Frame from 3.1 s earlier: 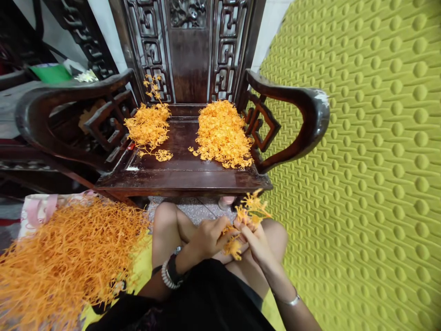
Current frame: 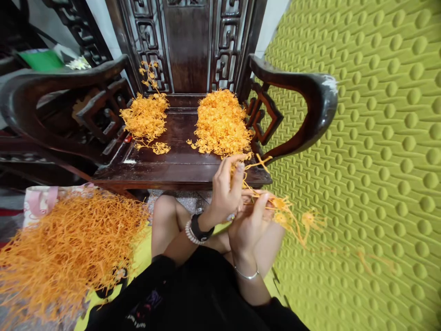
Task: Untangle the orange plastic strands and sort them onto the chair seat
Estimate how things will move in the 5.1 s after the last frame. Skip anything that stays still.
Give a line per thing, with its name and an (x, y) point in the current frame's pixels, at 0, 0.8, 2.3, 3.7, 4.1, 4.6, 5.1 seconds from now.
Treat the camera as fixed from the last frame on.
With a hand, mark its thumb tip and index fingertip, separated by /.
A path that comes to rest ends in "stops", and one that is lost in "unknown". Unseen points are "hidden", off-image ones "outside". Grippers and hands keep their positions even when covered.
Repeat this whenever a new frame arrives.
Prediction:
orange plastic branched strand: (270, 200) (288, 194) (380, 233) (235, 209) (227, 221) (305, 229) (422, 240)
left hand: (246, 172)/(247, 166) (275, 117)/(260, 142) unknown
right hand: (268, 192)/(258, 195) (283, 185)/(271, 198) (374, 207)/(353, 223) (225, 208)/(237, 229) (217, 212)/(229, 228) unknown

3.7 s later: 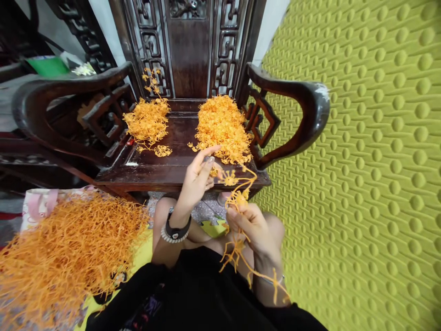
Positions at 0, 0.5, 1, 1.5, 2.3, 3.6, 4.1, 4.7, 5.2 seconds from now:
orange plastic branched strand: (238, 207) (230, 219) (304, 225) (411, 234) (287, 155) (254, 224) (267, 191) (281, 155) hidden
left hand: (216, 159)/(224, 155) (237, 193)/(225, 194) unknown
right hand: (229, 206)/(240, 227) (221, 210)/(232, 226) unknown

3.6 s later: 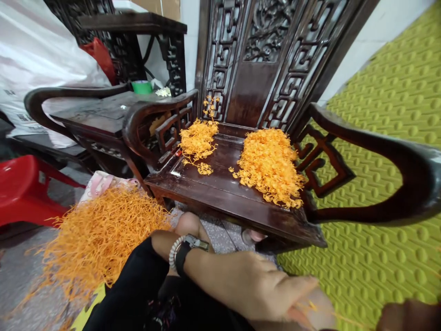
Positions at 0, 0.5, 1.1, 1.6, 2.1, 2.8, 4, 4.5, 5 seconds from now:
orange plastic branched strand: (318, 311) (342, 273) (368, 232) hidden hidden hidden hidden hidden hidden
orange plastic branched strand: hidden hidden hidden hidden (198, 165) (202, 157) hidden (288, 169) (251, 244)
left hand: outside/(313, 281) (264, 217)/(271, 220) (304, 214)/(307, 186) (90, 216)/(96, 211) (66, 211)/(68, 216) (200, 154)/(203, 150) (196, 135)/(193, 127) (215, 121)/(212, 133) (249, 244)/(250, 258)

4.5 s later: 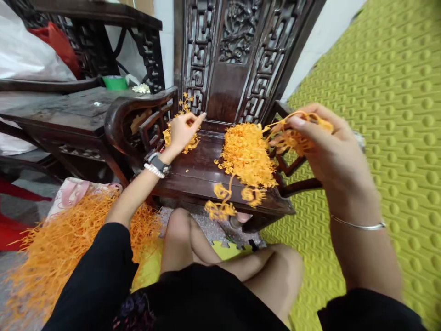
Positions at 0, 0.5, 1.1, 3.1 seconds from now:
orange plastic branched strand: (269, 147) (246, 211) (270, 233) (246, 229)
left hand: (202, 114)/(199, 126) (245, 210)/(245, 224) (272, 222)/(273, 241) (232, 217)/(236, 227)
right hand: (291, 120)/(295, 122) (301, 195)/(292, 188) (267, 212)/(270, 184) (280, 177)/(264, 199)

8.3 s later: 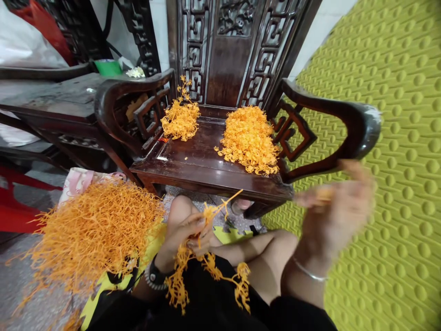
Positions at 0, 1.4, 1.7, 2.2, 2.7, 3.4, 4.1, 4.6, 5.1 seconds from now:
orange plastic branched strand: (203, 244) (215, 216) (209, 205) (207, 217) (228, 219) (222, 237) (216, 232) (228, 245) (213, 256)
left hand: (204, 221)/(198, 235) (205, 196)/(212, 202) (199, 190)/(211, 183) (206, 205)/(211, 212) (222, 225)/(221, 195) (227, 227)/(219, 243) (222, 222)/(209, 234) (232, 235)/(216, 250) (202, 232)/(189, 255)
right hand: (334, 178)/(303, 161) (257, 132)/(253, 131) (239, 156)/(235, 156) (230, 189)/(230, 199) (226, 209)/(221, 209) (218, 223)/(228, 179) (270, 197)/(235, 209) (328, 229)/(271, 227) (392, 193)/(325, 210)

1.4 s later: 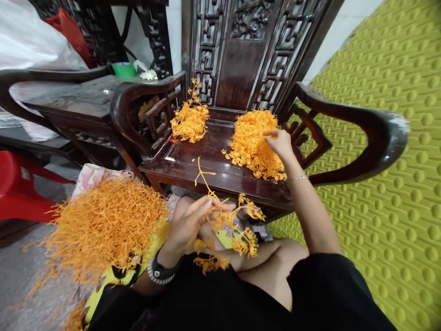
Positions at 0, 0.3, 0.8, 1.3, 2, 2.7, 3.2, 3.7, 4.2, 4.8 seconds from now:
orange plastic branched strand: (220, 221) (215, 209) (212, 221) (234, 225) (227, 242) (221, 237) (233, 251) (217, 261) (213, 224) (208, 233)
left hand: (212, 200)/(219, 206) (206, 193)/(218, 187) (212, 208)/(216, 215) (228, 230)/(228, 200) (232, 233)/(224, 248) (228, 227)/(213, 238) (237, 241)/(220, 255) (207, 235)/(193, 257) (209, 214)/(218, 227) (213, 215)/(211, 231)
right hand: (268, 136)/(264, 135) (248, 160)/(244, 160) (238, 194)/(237, 204) (233, 214)/(228, 214) (224, 228)/(236, 184) (279, 206)/(242, 215) (344, 245)/(279, 237) (422, 212)/(340, 224) (257, 138)/(264, 142) (230, 181)/(228, 201)

